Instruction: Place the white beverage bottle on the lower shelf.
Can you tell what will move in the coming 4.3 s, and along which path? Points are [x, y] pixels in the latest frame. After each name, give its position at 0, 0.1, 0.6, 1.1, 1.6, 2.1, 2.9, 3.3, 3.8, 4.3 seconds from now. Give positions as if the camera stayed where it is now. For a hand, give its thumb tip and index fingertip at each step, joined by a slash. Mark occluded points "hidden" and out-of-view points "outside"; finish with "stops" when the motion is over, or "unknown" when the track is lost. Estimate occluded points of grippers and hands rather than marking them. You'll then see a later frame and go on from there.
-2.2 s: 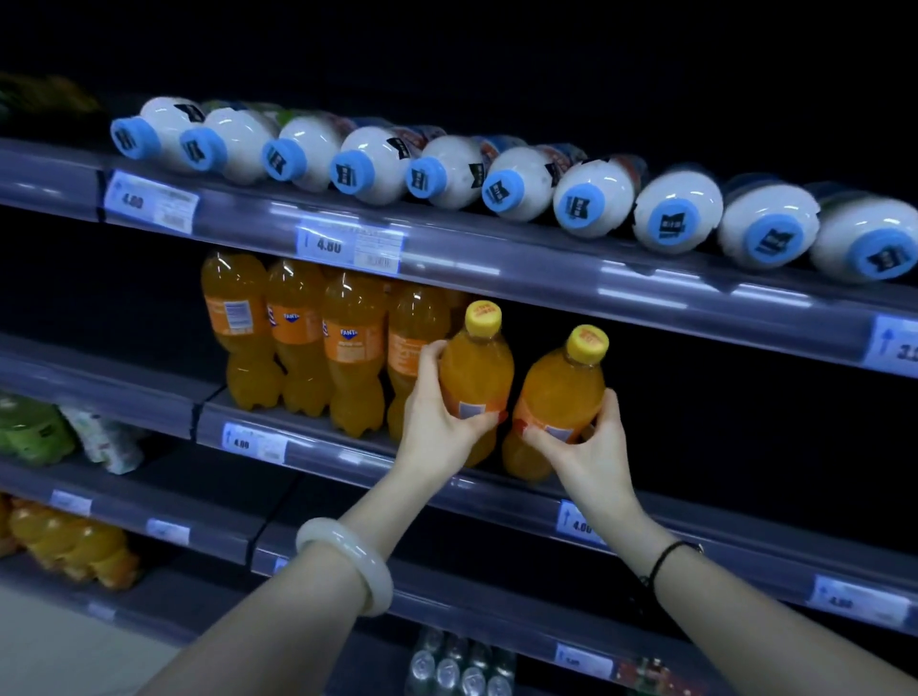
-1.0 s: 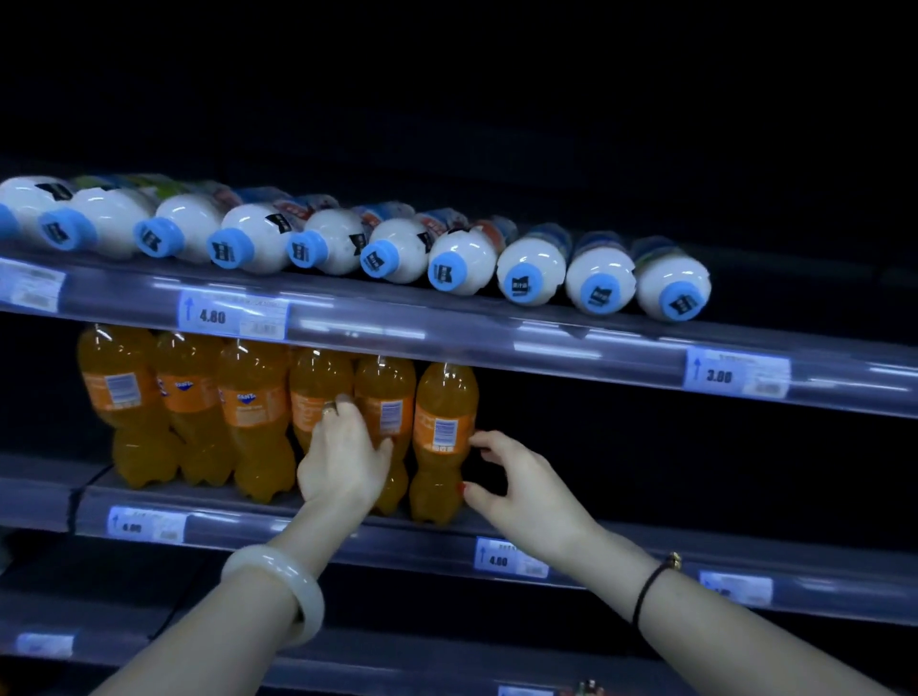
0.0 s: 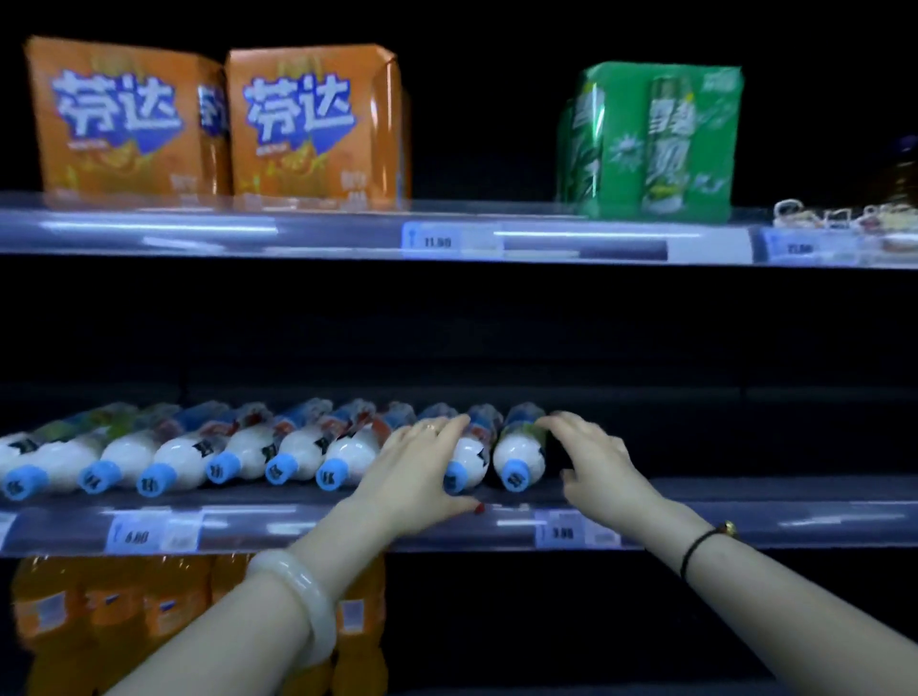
white bottle with red label: [473, 448] [473, 448] [488, 403] [503, 403] [491, 397] [184, 422] outside outside outside outside
white bottle with green label: [521, 445] [521, 445] [545, 409] [563, 405] [556, 401] [284, 411] outside outside outside outside
left hand: [482, 498]/[472, 409] [477, 509]/[474, 426] [507, 379]/[487, 365] [531, 397]/[503, 359] [520, 402]/[500, 375] [213, 435]/[190, 393] outside outside outside outside
right hand: [569, 468]/[533, 415] [551, 467]/[525, 411] [537, 427]/[528, 395] [542, 407]/[560, 373] [533, 406]/[544, 374] [226, 425]/[265, 369] outside outside outside outside

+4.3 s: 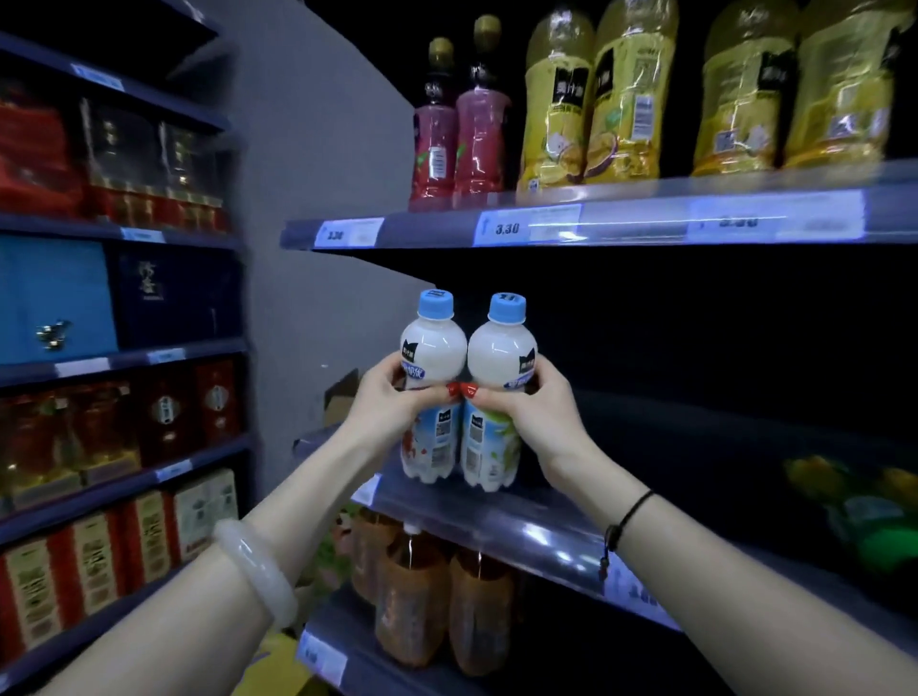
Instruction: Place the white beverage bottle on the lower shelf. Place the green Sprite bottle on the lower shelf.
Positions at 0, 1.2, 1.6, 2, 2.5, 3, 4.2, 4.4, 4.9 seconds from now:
white bottle with red label: [432, 387] [460, 353] stops
white bottle with green label: [498, 393] [501, 371] stops
left hand: [453, 399]/[442, 372] [522, 395]/[510, 373] [914, 515]/outside unknown
right hand: [468, 396]/[491, 365] [566, 401]/[586, 380] outside unknown

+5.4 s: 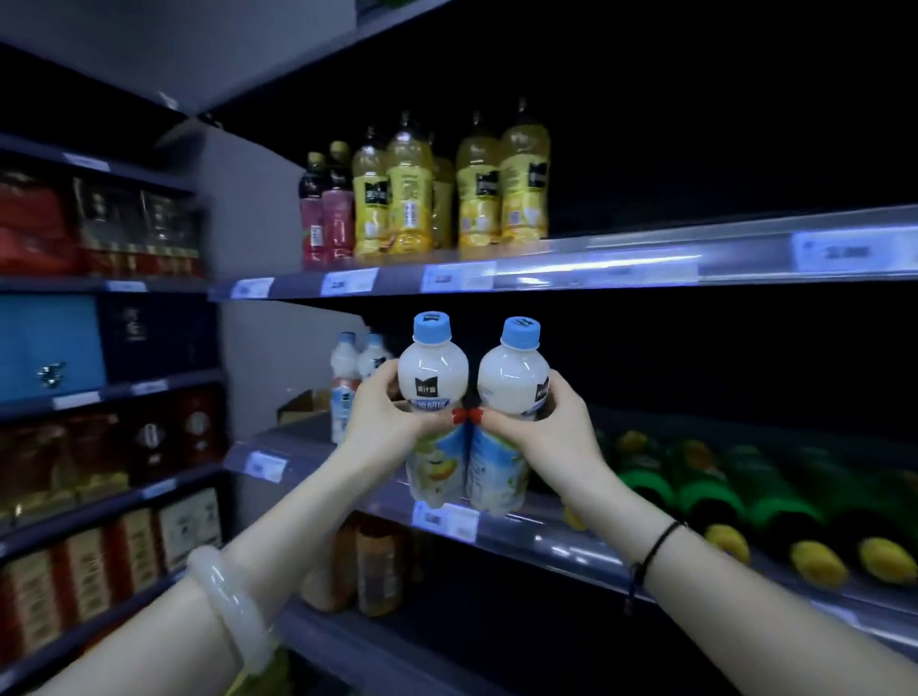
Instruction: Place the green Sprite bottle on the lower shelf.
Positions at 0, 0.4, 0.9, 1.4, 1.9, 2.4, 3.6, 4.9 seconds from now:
white bottle with green label: [433, 410] [340, 399] [319, 390] stops
white bottle with green label: [508, 416] [411, 398] [371, 401] [354, 400] stops
left hand: [459, 418]/[438, 374] [356, 404]/[340, 372] [328, 391]/[317, 368] [337, 391]/[331, 375] [329, 389]/[311, 371] [475, 436]/[481, 414] outside outside
right hand: [479, 420]/[505, 385] [384, 397]/[412, 370] [348, 388]/[384, 377] [337, 395]/[367, 387] [325, 393]/[361, 387] [512, 433]/[506, 411] unknown

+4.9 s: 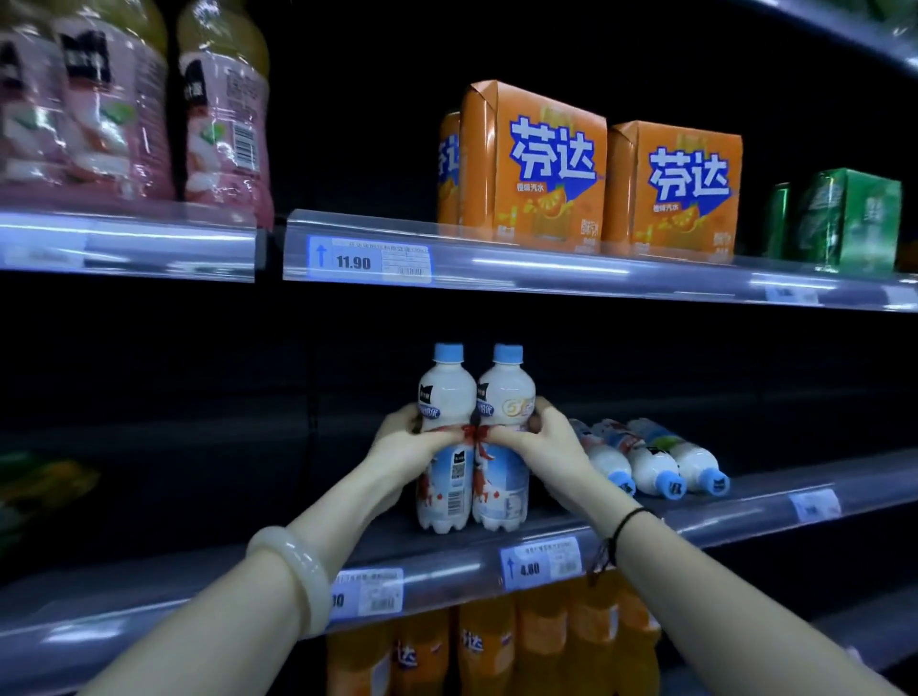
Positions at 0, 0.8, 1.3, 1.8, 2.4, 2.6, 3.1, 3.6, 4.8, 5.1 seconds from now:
white bottle with red label: [446, 438] outside hidden outside outside outside outside outside stops
white bottle with red label: [503, 438] [24, 483] outside outside outside outside outside outside stops
left hand: [469, 432]/[456, 411] outside unknown
right hand: [479, 437]/[498, 408] [12, 481]/[79, 418] outside outside outside outside outside outside [437, 554]/[450, 508] [567, 506]/[569, 467]

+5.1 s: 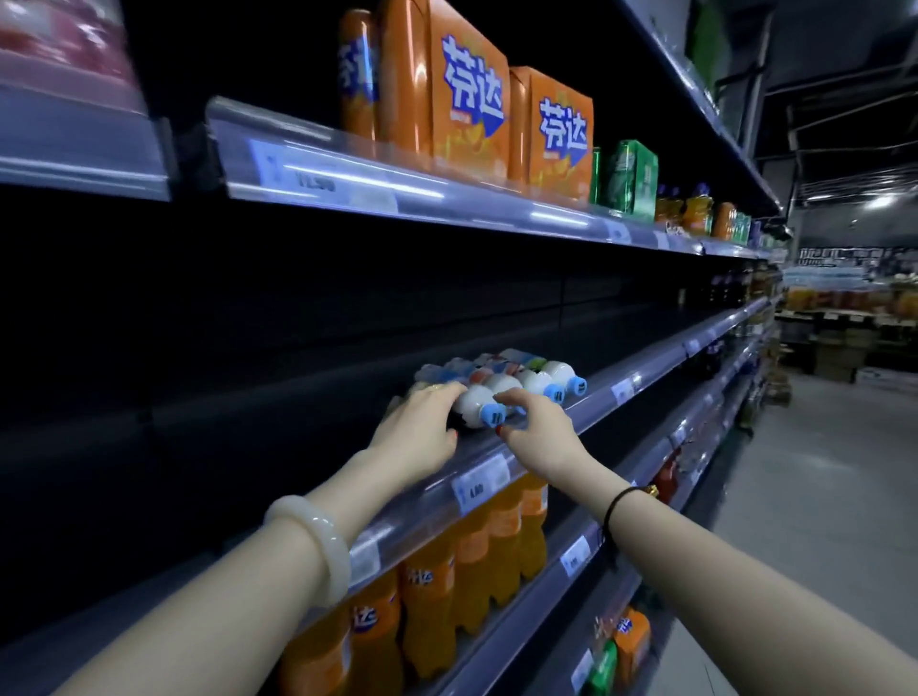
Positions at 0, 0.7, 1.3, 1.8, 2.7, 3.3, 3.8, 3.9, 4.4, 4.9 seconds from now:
white bottle with red label: [468, 403] [471, 399] [464, 367] [428, 365] hidden hidden hidden hidden hidden hidden
white bottle with red label: [499, 389] [501, 383] [503, 357] [489, 363] hidden hidden hidden hidden hidden hidden
left hand: [450, 426]/[466, 386] [471, 417]/[482, 393] [480, 342]/[459, 343] [446, 376]/[423, 338] outside unknown
right hand: [505, 426]/[495, 393] [509, 401]/[504, 373] [477, 336]/[478, 325] [465, 374]/[486, 335] outside unknown

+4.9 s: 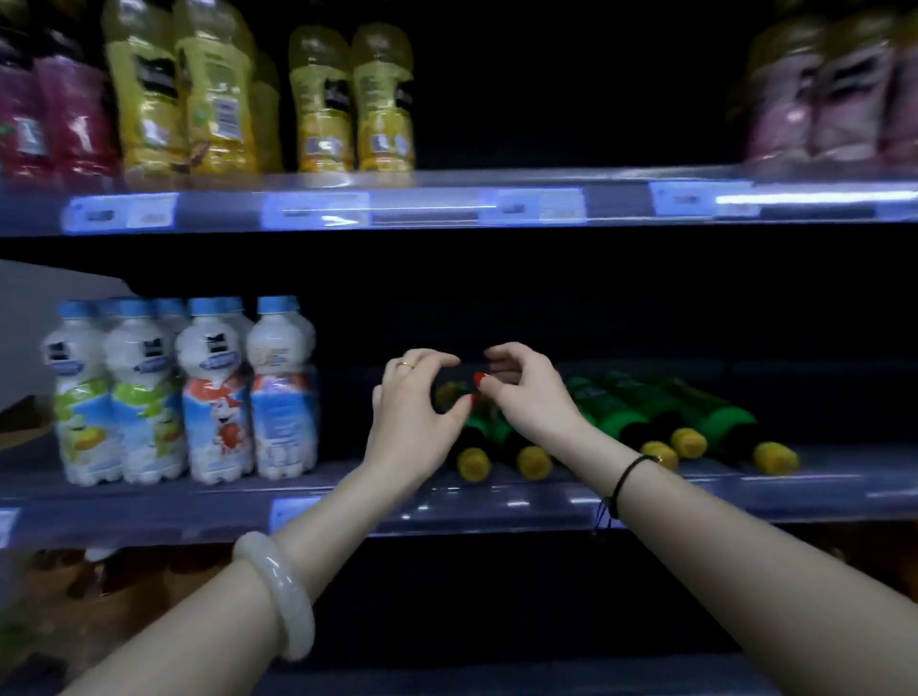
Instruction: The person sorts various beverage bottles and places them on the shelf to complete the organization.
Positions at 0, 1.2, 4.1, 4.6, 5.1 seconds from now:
white bottle with red label: outside outside hidden outside [590, 388]
white bottle with green label: outside outside hidden outside [677, 390]
left hand: [470, 394]/[462, 361] outside unknown
right hand: [478, 376]/[483, 352] outside unknown

